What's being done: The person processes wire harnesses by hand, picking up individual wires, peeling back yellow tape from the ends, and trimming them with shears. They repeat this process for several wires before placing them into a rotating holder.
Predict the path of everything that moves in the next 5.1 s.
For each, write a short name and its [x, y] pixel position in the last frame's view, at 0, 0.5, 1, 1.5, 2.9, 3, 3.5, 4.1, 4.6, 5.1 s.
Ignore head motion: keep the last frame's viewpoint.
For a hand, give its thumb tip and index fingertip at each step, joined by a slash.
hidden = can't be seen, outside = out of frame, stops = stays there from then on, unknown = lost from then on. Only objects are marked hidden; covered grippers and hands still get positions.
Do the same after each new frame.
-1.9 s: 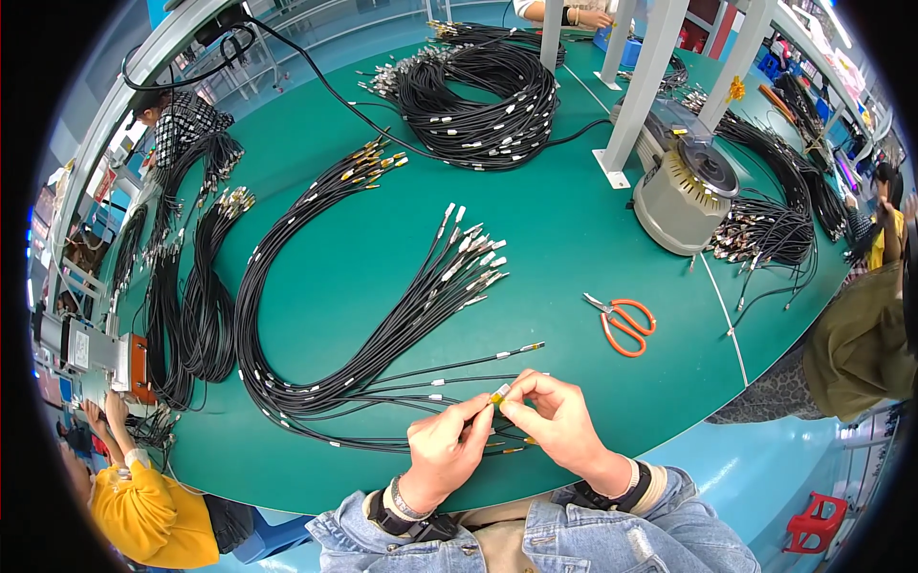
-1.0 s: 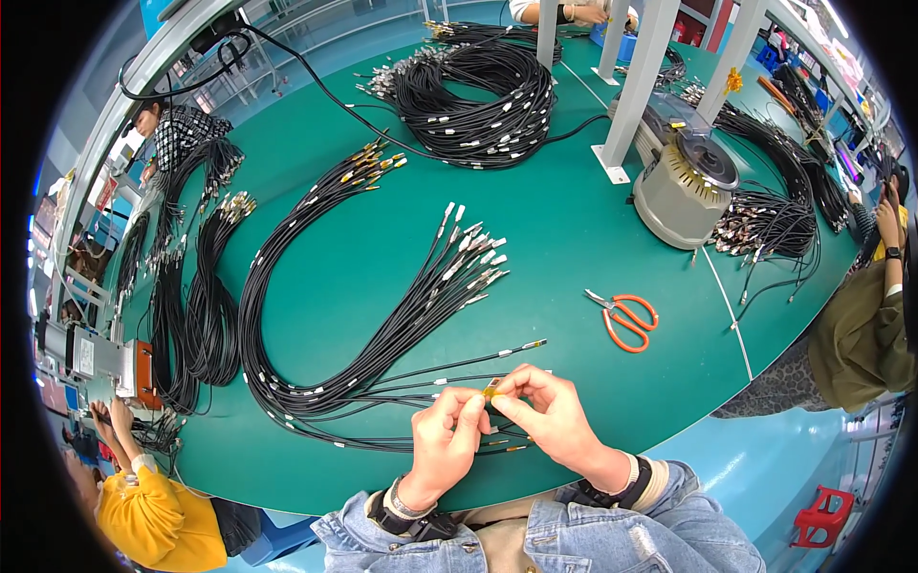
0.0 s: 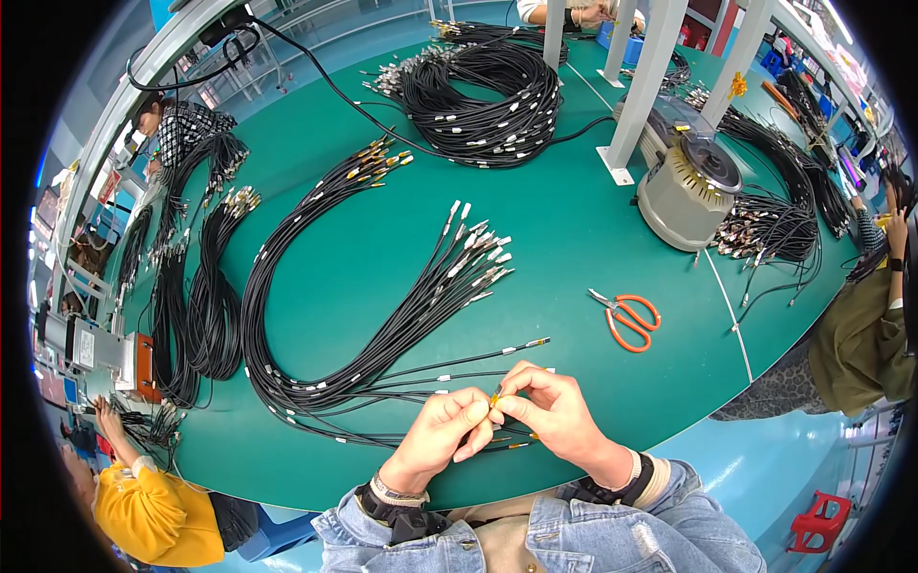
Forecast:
black cable with metal connector: hidden hidden hidden hidden hidden hidden hidden hidden [443, 297] [527, 352]
piece of yellow tape: hidden hidden hidden hidden hidden hidden [714, 194] [679, 241] [584, 299] [543, 372]
left hand: [481, 398]/[497, 422] [483, 408]/[497, 433] [497, 398]/[508, 408] [500, 405]/[503, 399] [442, 345]/[441, 328] [441, 350]/[441, 331] [439, 336]/[440, 317] [431, 338]/[427, 330] [437, 320]/[427, 309] [515, 368]/[512, 360]
right hand: [502, 405]/[500, 405] [502, 405]/[495, 410] [519, 389]/[507, 387] [515, 394]/[498, 391] [722, 225]/[713, 225] [732, 205]/[723, 209] [718, 192]/[713, 201] [692, 242]/[689, 249] [591, 304]/[590, 311] [546, 383]/[548, 383]

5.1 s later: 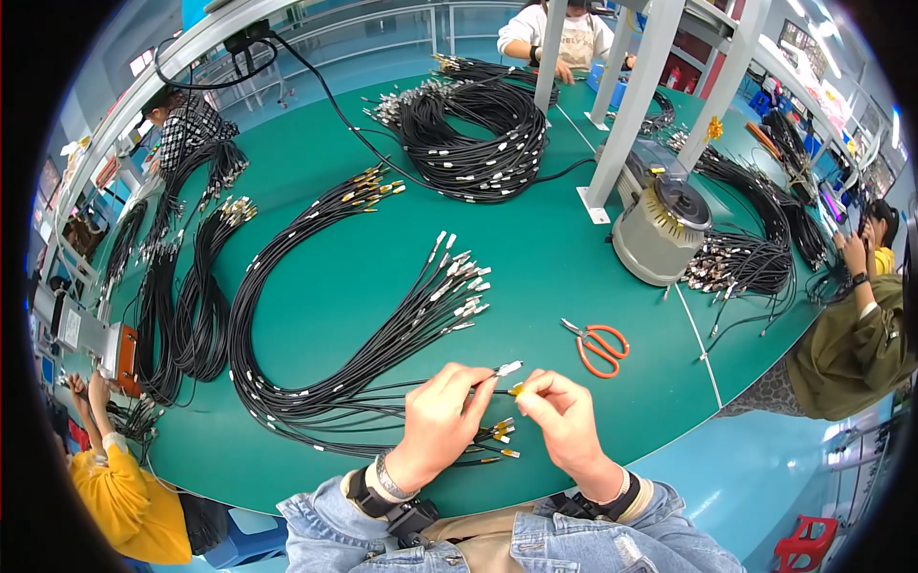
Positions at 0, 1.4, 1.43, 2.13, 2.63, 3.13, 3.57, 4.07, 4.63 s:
black cable with metal connector: [502, 371] [491, 400] [491, 400] [494, 403] [488, 399] [481, 400] [477, 403] [478, 402] [478, 410]
piece of yellow tape: [516, 390] [485, 407] [485, 407] [490, 409] [486, 406] [481, 401] [478, 403] stops
left hand: [490, 386]/[487, 378] [474, 414]/[470, 410] [474, 414]/[470, 410] [470, 418]/[485, 402] [471, 411]/[475, 395] [471, 408]/[467, 402] [468, 408]/[463, 405] [466, 408]/[462, 408] [468, 415]/[471, 418]

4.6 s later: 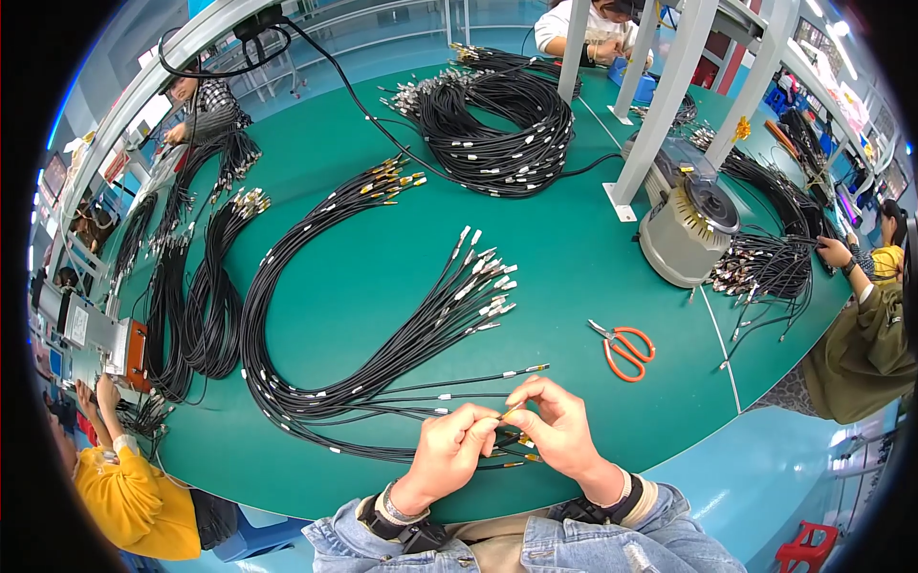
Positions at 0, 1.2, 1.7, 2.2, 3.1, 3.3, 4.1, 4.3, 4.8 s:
black cable with metal connector: hidden hidden hidden hidden hidden hidden hidden [472, 336] [529, 378]
piece of yellow tape: hidden hidden hidden hidden hidden [704, 231] [673, 278] [623, 318] [543, 394]
left hand: [493, 421]/[496, 424] [499, 418]/[506, 434] [497, 419]/[510, 427] [497, 412]/[512, 423] [449, 378]/[451, 360] [447, 369]/[448, 352] [456, 343]/[455, 338] [458, 344]/[454, 342] [513, 390]/[513, 379]
right hand: [507, 416]/[508, 411] [510, 416]/[502, 412] [517, 417]/[504, 412] [518, 412]/[503, 406] [706, 265]/[698, 265] [713, 233]/[706, 241] [679, 281]/[673, 289] [627, 325]/[626, 330] [541, 403]/[543, 405]

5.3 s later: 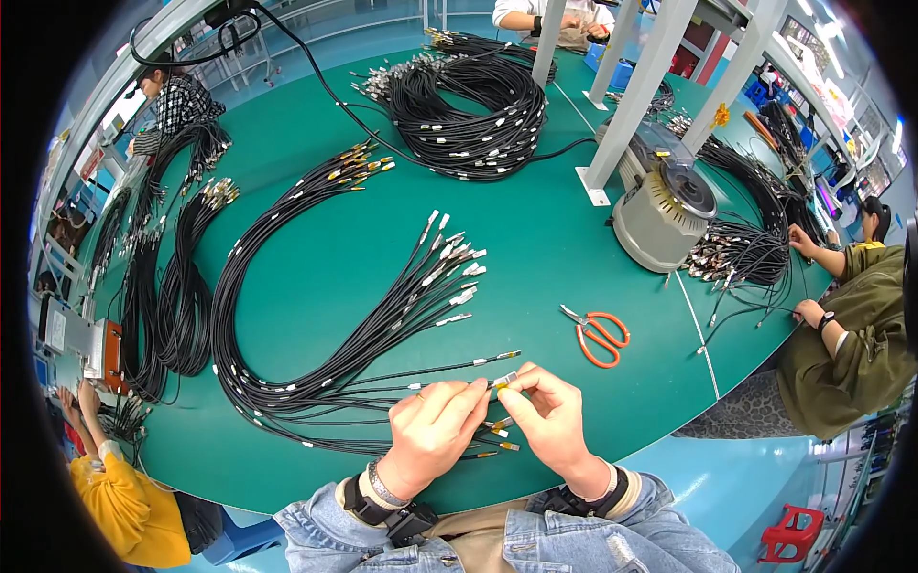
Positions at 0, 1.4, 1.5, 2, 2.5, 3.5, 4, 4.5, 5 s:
black cable with metal connector: [501, 381] [502, 382] [501, 381] [491, 383] [485, 385] [482, 394] [470, 389] [479, 392] [492, 387]
piece of yellow tape: [502, 385] [499, 391] [498, 390] [492, 386] [485, 385] [483, 393] [471, 389] [481, 392] [493, 387]
left hand: [479, 396]/[480, 387] [475, 398]/[488, 385] [473, 397]/[487, 384] [470, 393]/[479, 378] [473, 391]/[470, 387] [468, 397]/[473, 402] [455, 383]/[471, 412] [477, 391]/[490, 404] [485, 393]/[493, 405]
right hand: [500, 398]/[502, 395] [499, 396]/[500, 393] [499, 397]/[499, 390] [495, 400]/[493, 385] [490, 394]/[488, 391] [487, 393]/[483, 389] [485, 387]/[477, 380] [487, 389]/[479, 385] [494, 386]/[485, 380]

